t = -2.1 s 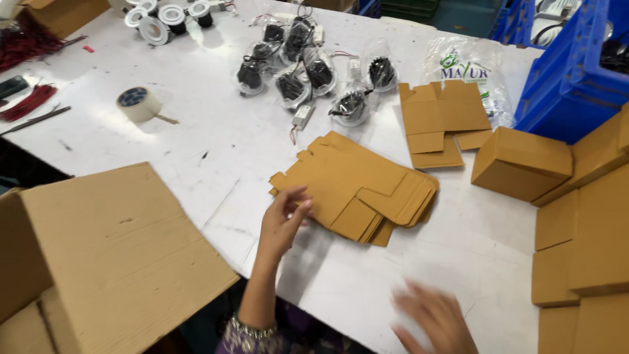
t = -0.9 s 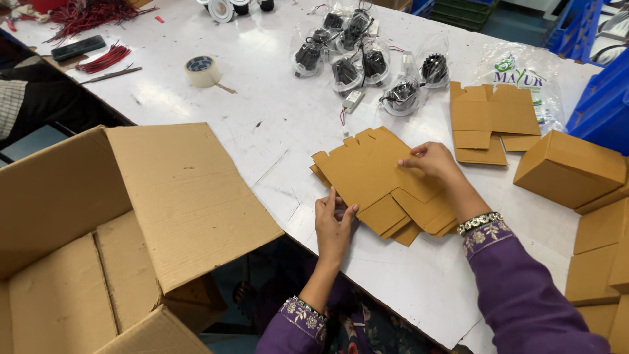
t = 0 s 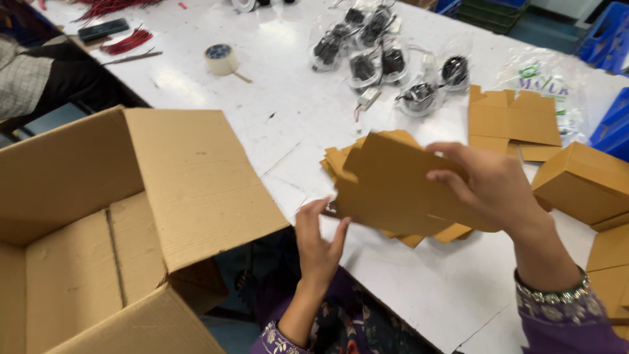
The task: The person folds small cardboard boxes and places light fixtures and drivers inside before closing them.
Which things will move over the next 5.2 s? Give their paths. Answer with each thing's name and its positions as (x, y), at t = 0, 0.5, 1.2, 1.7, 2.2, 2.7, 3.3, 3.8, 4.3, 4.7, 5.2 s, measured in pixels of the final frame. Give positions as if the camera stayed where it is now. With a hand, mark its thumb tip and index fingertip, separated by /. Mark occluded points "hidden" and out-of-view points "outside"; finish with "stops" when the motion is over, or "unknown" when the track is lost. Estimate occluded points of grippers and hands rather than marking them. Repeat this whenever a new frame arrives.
small brown folding cardboard box: (408, 189) (401, 221) (409, 225) (406, 233) (400, 239) (398, 240) (396, 246) (346, 212) (367, 221) (373, 229) (375, 226)
left hand: (350, 220)/(327, 197) (346, 249)/(320, 224) (354, 262)/(331, 247) (355, 271)/(342, 250) (356, 276)/(346, 257) (377, 299)/(372, 261) (365, 298)/(367, 287) (367, 291)/(344, 235) (377, 271)/(367, 222) (381, 281)/(376, 235) (369, 287)/(368, 248)
right hand: (432, 174)/(433, 146) (406, 213)/(386, 187) (404, 214)/(383, 190) (403, 231)/(385, 206) (403, 224)/(387, 202) (401, 228)/(388, 217) (387, 311)/(366, 229) (370, 271)/(384, 183) (392, 278)/(429, 183) (398, 285)/(415, 203) (392, 274)/(396, 212)

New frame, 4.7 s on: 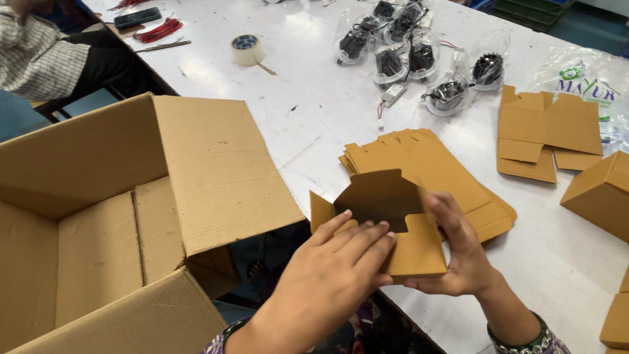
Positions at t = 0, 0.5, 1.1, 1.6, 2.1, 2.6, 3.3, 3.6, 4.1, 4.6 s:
small brown folding cardboard box: (383, 226) (386, 223) (381, 239) (381, 242) (394, 254) (392, 255) (309, 171) (383, 196) (349, 208) (349, 214)
left hand: (389, 278)/(386, 232) (377, 284)/(378, 245) (367, 234)/(362, 209) (347, 229)/(367, 224) (386, 260)/(376, 222) (381, 261)/(374, 214) (309, 244)/(301, 210) (373, 260)/(331, 209) (355, 252)/(343, 224) (356, 253)/(346, 228)
right hand: (406, 284)/(429, 202) (401, 273)/(408, 210) (397, 283)/(394, 229) (397, 281)/(410, 205) (397, 264)/(396, 213) (386, 248)/(385, 217) (465, 213)/(438, 174) (385, 245)/(397, 204) (414, 177)/(410, 143) (429, 113)/(435, 83)

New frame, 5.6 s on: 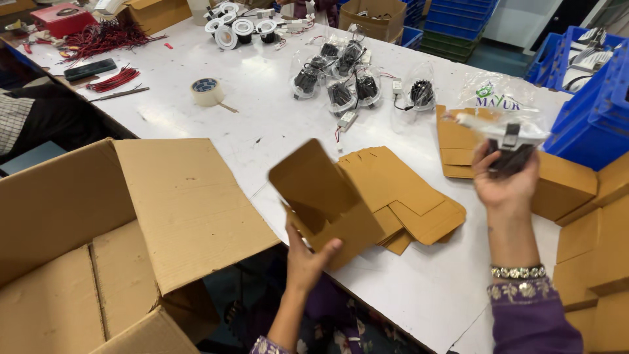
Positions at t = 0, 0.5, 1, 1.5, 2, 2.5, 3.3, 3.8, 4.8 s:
small brown folding cardboard box: (326, 206) (383, 246) (380, 256) (387, 252) (381, 241) (376, 248) (373, 244) (371, 247) (375, 239)
black and white light fixture in a clear bag: (513, 146) (426, 213) (387, 249) (367, 264) (367, 253) stops
white LED driver with wires: (474, 123) (454, 185) (421, 290) (439, 292) (452, 293) (462, 294) (417, 242) (356, 240) (347, 241)
left hand: (339, 242)/(292, 210) (385, 295)/(338, 226) (382, 302)/(342, 231) (382, 301)/(341, 229) (381, 292)/(337, 228) (373, 294)/(330, 230) (373, 304)/(340, 251) (345, 288)/(328, 251) (375, 283)/(370, 261)
right hand: (537, 141)/(508, 129) (470, 223)/(454, 180) (408, 272)/(398, 239) (372, 289)/(359, 256) (391, 289)/(368, 243) (488, 313)/(484, 275) (435, 265)/(441, 246) (386, 242)/(376, 235) (411, 219)/(390, 209)

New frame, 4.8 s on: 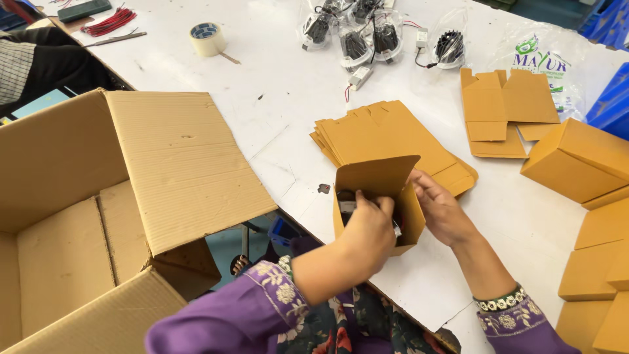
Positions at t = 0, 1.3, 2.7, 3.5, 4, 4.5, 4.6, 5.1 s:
small brown folding cardboard box: (378, 206) (368, 220) (361, 223) (356, 215) (358, 210) (358, 210) (362, 212) (504, 100)
left hand: (375, 250)/(372, 228) (347, 250)/(351, 235) (359, 268)/(350, 226) (350, 254)/(353, 232) (362, 253)/(360, 235) (357, 246)/(355, 232) (349, 245)/(352, 234) (323, 193)/(329, 187)
right hand: (419, 188)/(398, 176) (379, 221)/(376, 192) (387, 266)/(386, 221) (382, 247)/(380, 228) (380, 248)/(383, 232) (368, 255)/(364, 218) (363, 260)/(346, 199) (485, 153)/(504, 63)

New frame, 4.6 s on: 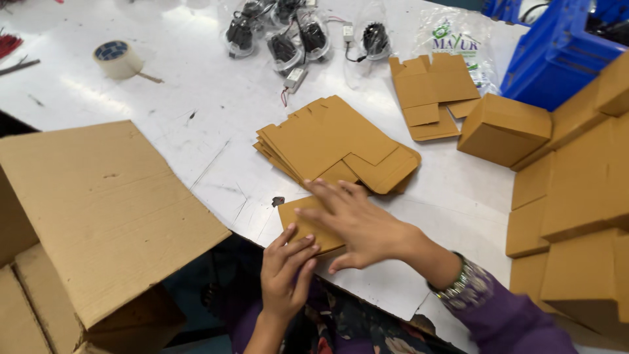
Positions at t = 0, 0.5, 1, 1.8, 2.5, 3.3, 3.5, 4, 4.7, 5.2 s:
small brown folding cardboard box: (316, 226) (436, 95) (519, 102) (509, 96) (509, 96) hidden hidden hidden hidden hidden
small brown folding cardboard box: (336, 148) (336, 148) (336, 148) (336, 148) (331, 158) (329, 209) (330, 209) (328, 215) (279, 236) (267, 215)
left hand: (312, 259)/(312, 247) (275, 208)/(281, 200) (293, 191)/(295, 187) (293, 190)/(296, 189) (297, 197)/(277, 175) (266, 236)/(252, 224) (266, 245)/(249, 232) (289, 270)/(284, 250) (260, 265)/(249, 266) (280, 247)/(266, 250)
right hand: (328, 270)/(300, 212) (424, 142)/(427, 54) (525, 118)/(527, 54) (399, 88)/(401, 48) (344, 131)/(353, 102) (308, 208)/(280, 176) (308, 209)/(280, 178) (300, 251)/(269, 186) (312, 282)/(295, 184) (299, 267)/(310, 173)

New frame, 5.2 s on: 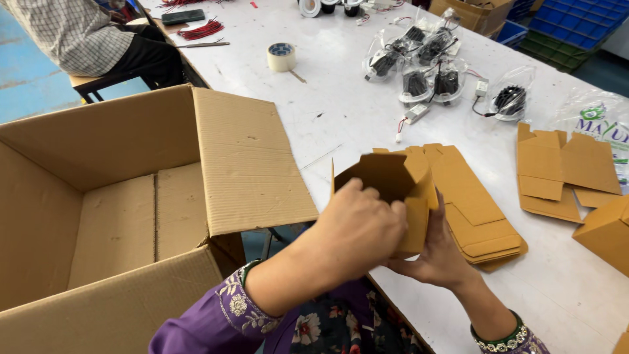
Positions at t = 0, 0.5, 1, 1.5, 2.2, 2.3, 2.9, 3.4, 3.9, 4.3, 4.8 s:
small brown folding cardboard box: (385, 205) (401, 195) (405, 203) (404, 202) (393, 205) (395, 205) (387, 238) (391, 241) (390, 277) (399, 275) (400, 275)
left hand: (394, 230)/(382, 227) (402, 245)/(407, 193) (383, 233)/(409, 197) (357, 207)/(380, 189) (378, 241)/(394, 208) (385, 252)/(397, 213) (373, 230)/(368, 206) (362, 236)/(385, 236) (385, 279)/(374, 238) (393, 272)/(389, 237) (394, 304)/(390, 225)
right hand: (387, 263)/(436, 186) (393, 254)/(445, 180) (397, 258)/(462, 191) (409, 255)/(460, 177) (403, 259)/(446, 188) (405, 259)/(450, 187) (404, 276)/(401, 232) (404, 279)/(426, 209) (389, 269)/(379, 220) (402, 268)/(400, 238) (399, 266)/(396, 236)

